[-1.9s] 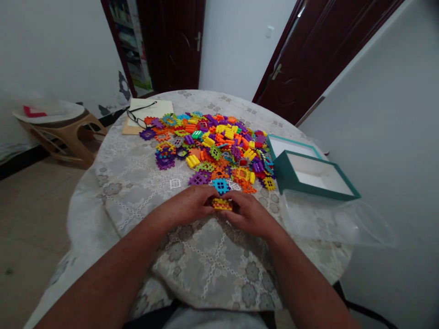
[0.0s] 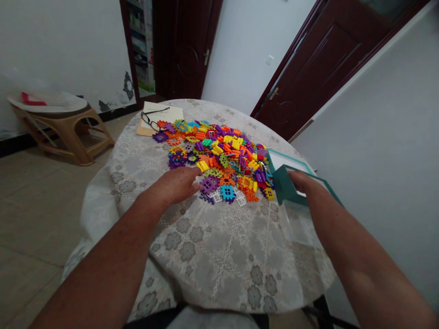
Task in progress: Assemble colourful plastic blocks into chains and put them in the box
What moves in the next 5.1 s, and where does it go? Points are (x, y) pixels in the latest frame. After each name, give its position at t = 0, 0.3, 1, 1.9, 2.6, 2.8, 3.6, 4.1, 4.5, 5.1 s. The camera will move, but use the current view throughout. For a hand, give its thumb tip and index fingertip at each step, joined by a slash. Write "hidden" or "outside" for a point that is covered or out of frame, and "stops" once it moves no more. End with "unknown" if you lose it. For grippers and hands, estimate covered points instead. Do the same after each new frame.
blue and purple block stack: (228, 194) (228, 194) (230, 193) (228, 193) (226, 204) (226, 206) (225, 203) (224, 201) (222, 201) (226, 198)
left hand: (200, 185)/(201, 177) (202, 184)/(203, 176) (208, 187)/(211, 176) (217, 192)/(215, 193) (211, 194)/(216, 195) (202, 183)/(203, 177) (217, 202)/(222, 206) (212, 186)/(214, 173) (211, 185)/(212, 184) (215, 194)/(218, 195)
right hand: (282, 168)/(283, 173) (299, 164)/(296, 167) (231, 198)/(232, 183) (241, 192)/(240, 189) (232, 206)/(230, 195) (232, 208)/(230, 203) (234, 206)/(230, 201) (231, 205)/(225, 193) (229, 205)/(224, 194) (235, 205)/(230, 193)

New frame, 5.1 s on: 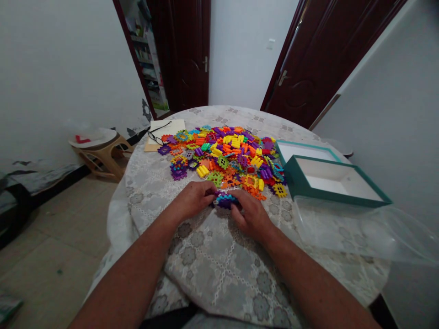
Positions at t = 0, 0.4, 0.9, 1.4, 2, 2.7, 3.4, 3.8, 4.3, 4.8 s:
blue and purple block stack: (226, 201) (225, 201) (223, 203) (226, 200) (225, 202) (227, 202) (278, 170) (318, 166) (308, 172) (301, 170)
left hand: (213, 198)/(217, 198) (214, 202)/(221, 203) (213, 189)/(216, 174) (217, 193)/(221, 193) (214, 210)/(227, 200) (215, 209)/(232, 194) (217, 197)/(224, 186) (218, 197)/(222, 187) stops
right hand: (233, 207)/(225, 196) (233, 207)/(224, 193) (230, 210)/(222, 195) (233, 207)/(226, 193) (233, 210)/(225, 195) (232, 210)/(225, 192) (279, 175)/(281, 167) (318, 169)/(321, 171) (298, 172)/(302, 174) (300, 169)/(300, 171)

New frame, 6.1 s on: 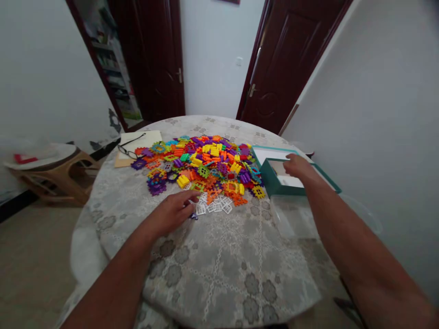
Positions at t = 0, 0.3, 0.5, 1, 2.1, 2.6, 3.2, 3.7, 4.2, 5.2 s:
orange triangular blocks: (238, 199) (238, 199) (237, 198) (232, 198) (222, 204) (234, 199) (297, 213) (292, 224) stops
purple triangular block: (194, 217) (194, 217) (194, 217) (194, 217) (194, 217) (194, 217) (194, 217) (194, 217) (185, 215) (246, 216)
green and orange block stack: hidden hidden hidden hidden hidden (196, 194) (181, 188) (174, 181) (171, 185) (208, 208)
left hand: (195, 204)/(201, 197) (196, 201)/(201, 195) (198, 204)/(203, 197) (210, 210)/(215, 200) (215, 211)/(214, 213) (193, 202)/(193, 196) (183, 191)/(183, 191) (178, 185)/(177, 180) (174, 186)/(168, 193) (205, 207)/(203, 211)

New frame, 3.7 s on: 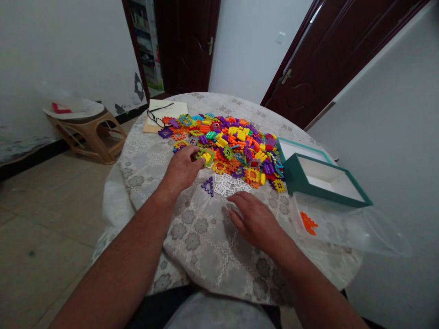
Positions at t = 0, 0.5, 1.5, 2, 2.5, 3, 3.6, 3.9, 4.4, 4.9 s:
purple triangular block: (208, 186) (206, 190) (269, 205) (302, 213) stops
green and orange block stack: (202, 154) (200, 158) (229, 189) (231, 191) (236, 189) (234, 192) stops
left hand: (205, 160)/(204, 155) (203, 160)/(196, 165) (226, 187)/(223, 190) (227, 190)/(225, 191) (227, 192)/(234, 182) (227, 194)/(233, 189) (228, 195)/(230, 194) stops
right hand: (233, 209)/(228, 201) (207, 198)/(209, 197) (275, 192)/(272, 185) (253, 183)/(250, 180) (245, 188)/(249, 190) (243, 193)/(238, 193) (255, 184)/(249, 181) (258, 186)/(255, 183) (256, 189)/(255, 188) (257, 187)/(257, 188)

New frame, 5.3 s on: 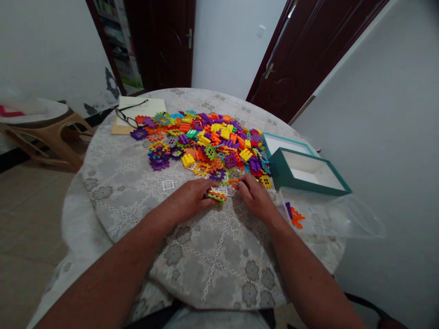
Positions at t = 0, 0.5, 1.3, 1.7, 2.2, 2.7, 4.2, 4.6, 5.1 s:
green and orange block stack: (217, 196) (217, 195) (217, 194) (218, 193) (217, 193) (216, 193) (309, 158) (294, 164) (292, 164)
left hand: (215, 201)/(219, 191) (214, 199)/(220, 193) (212, 199)/(222, 183) (212, 198)/(221, 182) (210, 197)/(220, 179) (210, 196)/(220, 179) (218, 195)/(220, 187) stops
right hand: (239, 184)/(238, 187) (226, 190)/(220, 190) (236, 184)/(230, 182) (239, 186)/(237, 184) (226, 192)/(221, 192) (224, 193)/(217, 188) (300, 160)/(304, 162) (286, 166)/(289, 168) (288, 162)/(286, 166)

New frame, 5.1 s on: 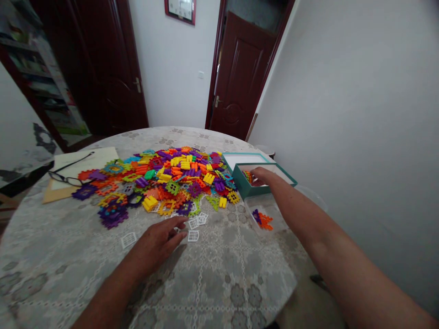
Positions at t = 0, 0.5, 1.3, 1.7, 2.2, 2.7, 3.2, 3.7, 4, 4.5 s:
dark purple gear block: (185, 208) (185, 208) (185, 208) (183, 221) (183, 219) (176, 223) (172, 220) (164, 221) (164, 220) (168, 220)
lime green square frame block: (195, 208) (195, 208) (190, 213) (181, 231) (173, 230) (163, 241) stops
magenta gear block: (195, 190) (195, 190) (195, 190) (195, 190) (195, 190) (195, 192) (197, 200) (202, 205) (193, 226) (191, 229)
left hand: (187, 232)/(189, 222) (184, 229)/(187, 223) (173, 234)/(174, 220) (177, 236)/(179, 229) (178, 223)/(180, 224) (175, 230)/(179, 226) (173, 227)/(174, 226) (166, 225)/(168, 225) (163, 226)/(166, 227) (170, 223)/(172, 224)
right hand: (248, 175)/(248, 178) (254, 169)/(254, 170) (191, 219)/(190, 203) (192, 229)/(190, 221) (190, 221)/(192, 222) (192, 210)/(191, 197) (196, 209)/(194, 204) (202, 210)/(200, 206) (197, 228)/(191, 228) (189, 220)/(194, 228)

